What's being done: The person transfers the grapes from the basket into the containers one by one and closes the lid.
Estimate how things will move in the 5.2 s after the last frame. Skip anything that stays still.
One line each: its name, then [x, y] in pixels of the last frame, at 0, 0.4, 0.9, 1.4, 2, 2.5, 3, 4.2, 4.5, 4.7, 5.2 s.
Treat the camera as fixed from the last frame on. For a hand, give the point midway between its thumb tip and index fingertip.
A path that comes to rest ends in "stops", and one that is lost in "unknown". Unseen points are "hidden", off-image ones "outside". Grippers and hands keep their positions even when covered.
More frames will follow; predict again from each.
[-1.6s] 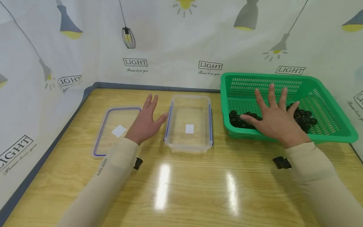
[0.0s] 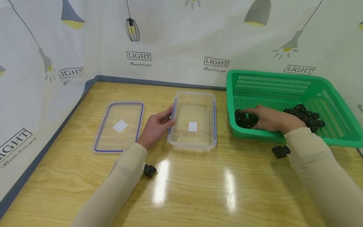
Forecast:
bunch of dark grapes: [248, 119] [248, 119] [248, 119] [249, 119] [256, 95] [199, 90] [190, 105] [188, 112] stops
right hand: [241, 120] [241, 121] [240, 121] [241, 120] [247, 93] [196, 88] [188, 103] [189, 113] stops

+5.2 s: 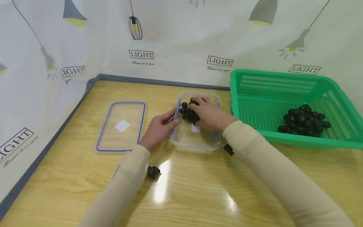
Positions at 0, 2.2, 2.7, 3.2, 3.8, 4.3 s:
bunch of dark grapes: [305, 122] hidden [303, 109] [220, 99] [190, 128] [191, 129]

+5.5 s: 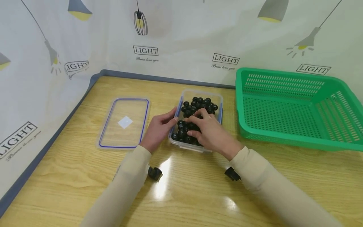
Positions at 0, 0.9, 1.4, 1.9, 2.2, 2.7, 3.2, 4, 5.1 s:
clear plastic lid with blue rim: [125, 122] [125, 122] [125, 122] [125, 123] [126, 123] [138, 108] [197, 105] [210, 97] [211, 90]
left hand: [178, 112] [154, 107] [110, 106] [112, 112] [111, 111] [120, 99] [174, 91] [184, 81] [170, 74]
right hand: [187, 126] [171, 116] [143, 117] [145, 116] [144, 116] [163, 101] [225, 96] [242, 89] [248, 85]

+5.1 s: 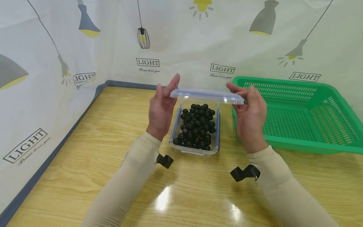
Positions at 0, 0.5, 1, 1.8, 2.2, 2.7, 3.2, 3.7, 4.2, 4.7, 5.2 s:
clear plastic lid with blue rim: [208, 96] [199, 109] [195, 117] [196, 121] stops
left hand: [170, 83] [169, 90] [173, 101] [179, 103] [181, 104] [181, 109] stops
right hand: [241, 91] [231, 97] [218, 108] [216, 111] [216, 112] [215, 113] [213, 113] [220, 117] [221, 113] stops

